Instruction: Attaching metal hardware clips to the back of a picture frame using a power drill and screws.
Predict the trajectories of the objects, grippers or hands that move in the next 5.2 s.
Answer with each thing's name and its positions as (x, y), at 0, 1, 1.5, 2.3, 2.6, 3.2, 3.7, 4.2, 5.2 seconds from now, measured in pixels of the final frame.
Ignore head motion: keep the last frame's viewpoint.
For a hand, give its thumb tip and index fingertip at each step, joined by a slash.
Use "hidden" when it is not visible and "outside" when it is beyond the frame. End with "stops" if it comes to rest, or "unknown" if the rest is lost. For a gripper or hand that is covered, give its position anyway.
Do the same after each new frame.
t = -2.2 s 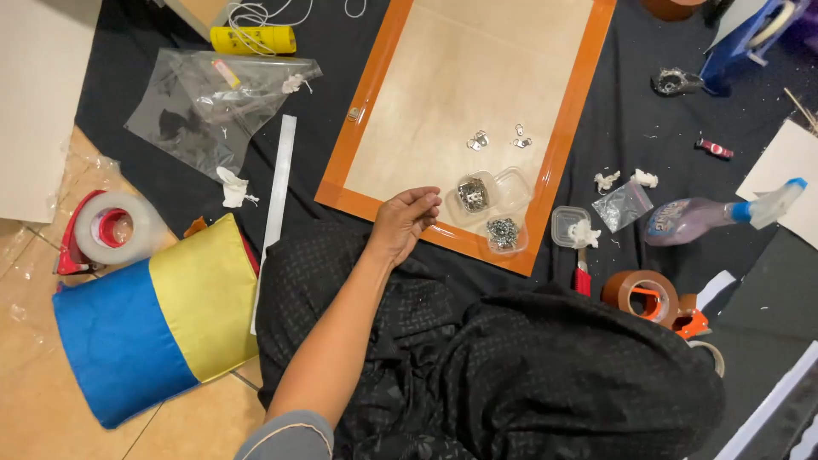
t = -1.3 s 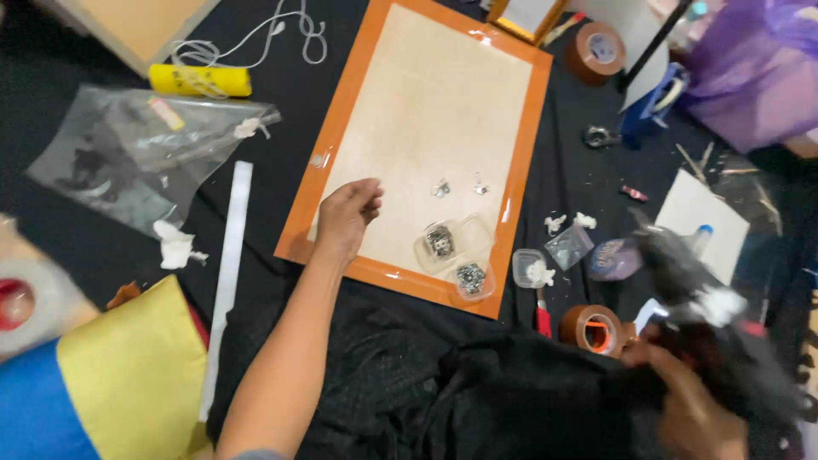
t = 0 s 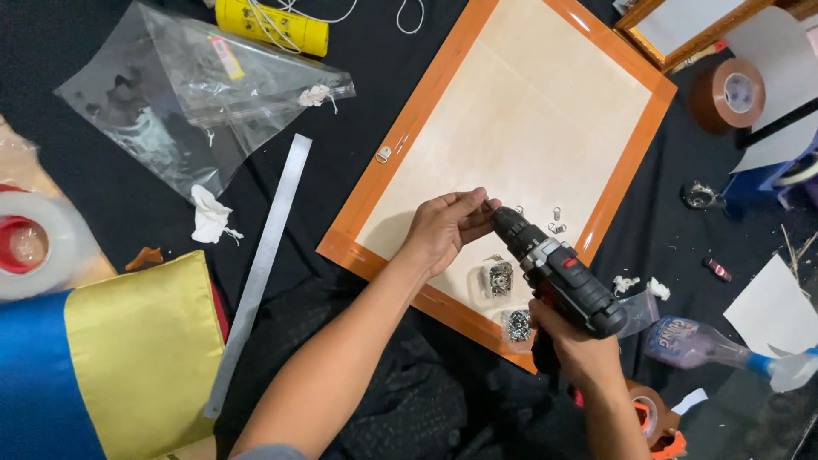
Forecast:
black cordless drill: (562, 279) (458, 161) (450, 146) (450, 142) (439, 128) (409, 106) (409, 100) (405, 101) (404, 108)
left hand: (482, 193)/(485, 196) (400, 162)/(400, 148) (398, 157)/(395, 146) (398, 157)/(394, 147) (397, 154)/(391, 141) (375, 154)/(368, 147) (381, 159)/(373, 154) stops
right hand: (532, 303)/(536, 287) (444, 190)/(450, 187) (445, 176)/(450, 166) (443, 173)/(454, 167) (443, 162)/(438, 143) (424, 141)/(437, 140) (420, 138)/(433, 139) (418, 138)/(430, 139) (418, 145)/(432, 144)

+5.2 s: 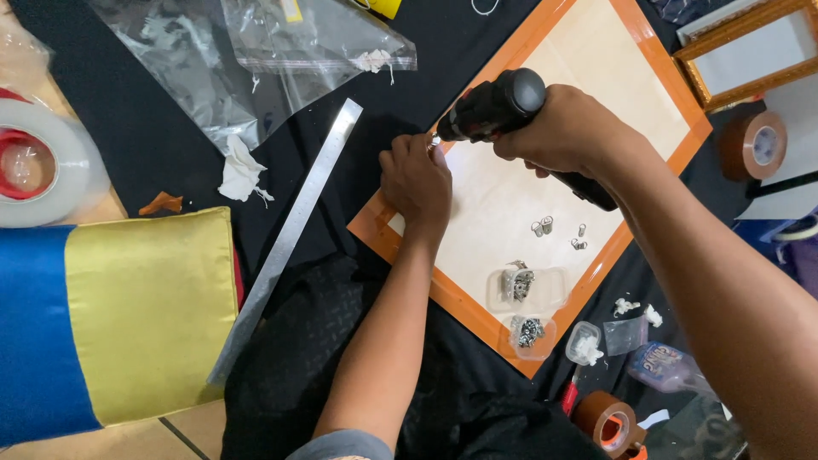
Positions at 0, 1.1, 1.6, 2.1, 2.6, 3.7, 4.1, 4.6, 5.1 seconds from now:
black cordless drill: (500, 109) (505, 109) (500, 114) (491, 111) (499, 111) (494, 112) (489, 107) (485, 108) (592, 130)
right hand: (507, 153)/(517, 153) (511, 154)/(516, 147) (506, 163)/(526, 149) (497, 154)/(523, 145) (504, 156)/(518, 145) (504, 154)/(520, 148) (500, 149)/(516, 139) (500, 149)/(520, 126) (578, 203)/(589, 152)

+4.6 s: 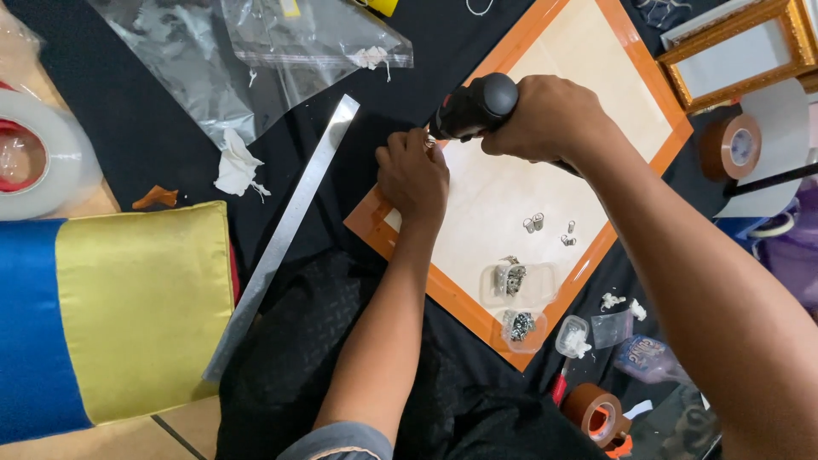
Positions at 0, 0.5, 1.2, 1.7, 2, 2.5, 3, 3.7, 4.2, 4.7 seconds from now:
black cordless drill: (479, 107) (580, 129) outside (413, 456) stops
clear plastic tub of metal hangers: (507, 279) (507, 279) (507, 279) (513, 285) (495, 259) (476, 207) (504, 221) stops
clear plastic tub of screws: (523, 327) (523, 327) (523, 327) (523, 327) (523, 327) (523, 327) (514, 330) (510, 300) (509, 279) (509, 279)
clear square plastic lid: (541, 281) (541, 281) (541, 281) (541, 281) (541, 281) (533, 276) (530, 255) stops
left hand: (434, 148)/(423, 137) (430, 144)/(424, 144) (461, 191)/(452, 165) (517, 331)/(544, 262) (491, 292)/(513, 242) (483, 243)/(493, 185) (508, 255)/(520, 191) (501, 257)/(497, 198) (512, 214)/(502, 166) (469, 160)/(466, 121)
right hand: (494, 147)/(513, 125) (570, 200)/(581, 151) outside (558, 378)/(563, 359) (557, 308)/(562, 295) (558, 290)/(560, 289) (545, 314)/(550, 303) (532, 315)/(524, 301) (566, 281)/(564, 267) (540, 229)/(540, 224)

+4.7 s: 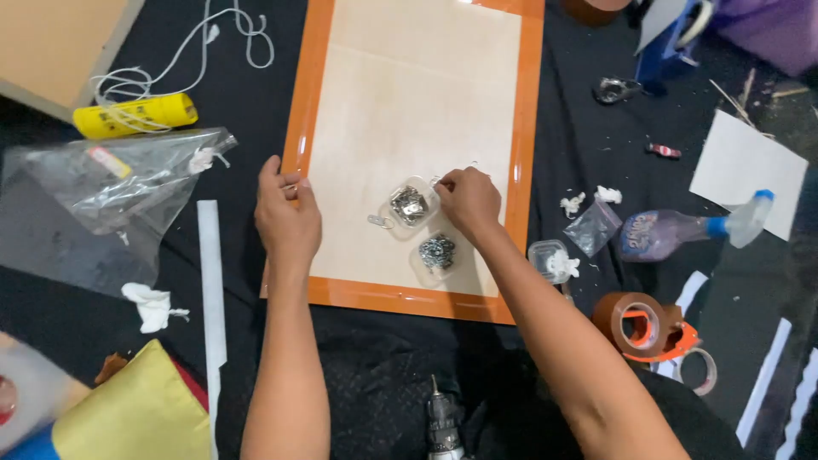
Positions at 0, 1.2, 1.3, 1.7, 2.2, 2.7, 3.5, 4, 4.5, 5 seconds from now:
metal D-ring hanger: (442, 184) (536, 262) (522, 263) (490, 270) (512, 225) (514, 218) (516, 221) (518, 224) (528, 214) (451, 169)
left hand: (305, 186)/(278, 159) (478, 276)/(484, 251) (491, 283)/(496, 252) (490, 279)/(487, 279) (468, 261)/(466, 255) (451, 242)/(450, 236) (252, 190)/(229, 173) (287, 203)/(269, 188) (258, 194)/(243, 180) (359, 191)/(346, 175)
right hand: (440, 190)/(441, 185) (549, 262)/(541, 250) (534, 263)/(525, 252) (499, 271)/(494, 266) (523, 223)/(519, 217) (526, 213)/(533, 209) (519, 219)/(525, 205) (518, 228)/(528, 217) (534, 212)/(532, 206) (455, 177)/(457, 170)

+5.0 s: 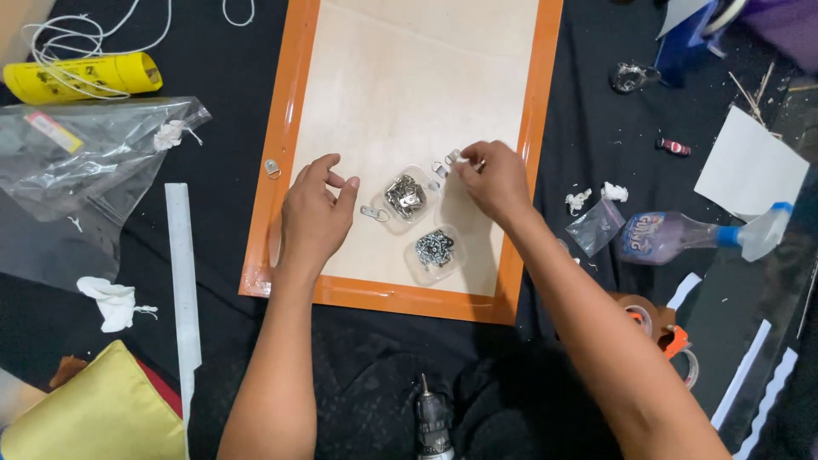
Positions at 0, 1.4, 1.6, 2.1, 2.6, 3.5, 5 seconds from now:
metal D-ring hanger: (440, 169) (512, 245) (526, 253) (484, 247) (484, 248) (477, 250) (475, 241)
left hand: (353, 181)/(338, 161) (354, 195)/(327, 156) (428, 235)/(395, 173) (480, 265)/(485, 227) (478, 257)/(477, 248) (466, 261)/(473, 263) (266, 194)/(258, 180)
right hand: (458, 167)/(461, 159) (517, 247)/(515, 247) (531, 253)/(526, 248) (492, 246)/(483, 240) (486, 249)/(479, 244) (480, 248)/(475, 246) (480, 236)/(479, 234)

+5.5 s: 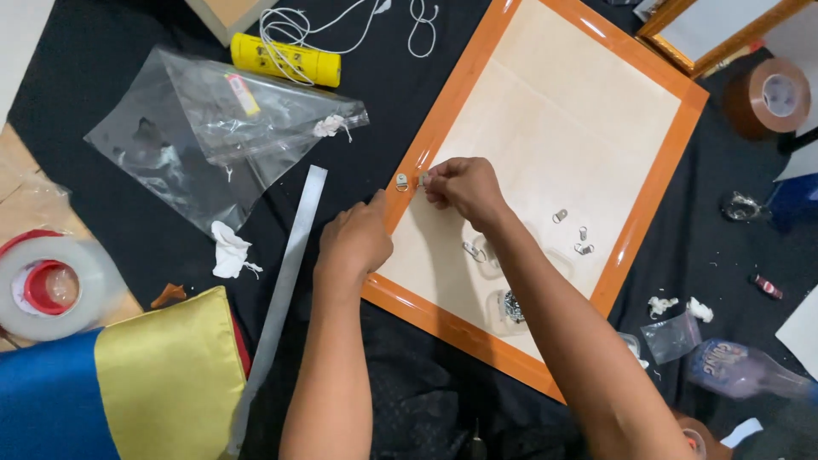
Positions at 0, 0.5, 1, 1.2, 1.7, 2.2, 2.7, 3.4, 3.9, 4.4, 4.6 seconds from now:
metal D-ring hanger: (423, 180) (406, 180) (408, 180) (408, 180) (434, 185) (586, 354) (611, 308) (610, 304) (611, 309) stops
left hand: (379, 237)/(376, 197) (379, 235)/(373, 202) (374, 233)/(374, 201) (373, 232)/(375, 201) (420, 204)/(422, 189) (581, 358)/(577, 367) (585, 383)/(569, 379) (579, 375)/(562, 370) (574, 373)/(560, 368) stops
right hand: (428, 184)/(428, 183) (415, 181)/(417, 178) (415, 180)/(417, 179) (417, 181)/(419, 180) (439, 187)/(440, 189) (592, 348)/(590, 349) (626, 312)/(620, 309) (622, 305)/(621, 309) (618, 309)/(627, 309) (611, 317)/(615, 307) (614, 315)/(616, 305)

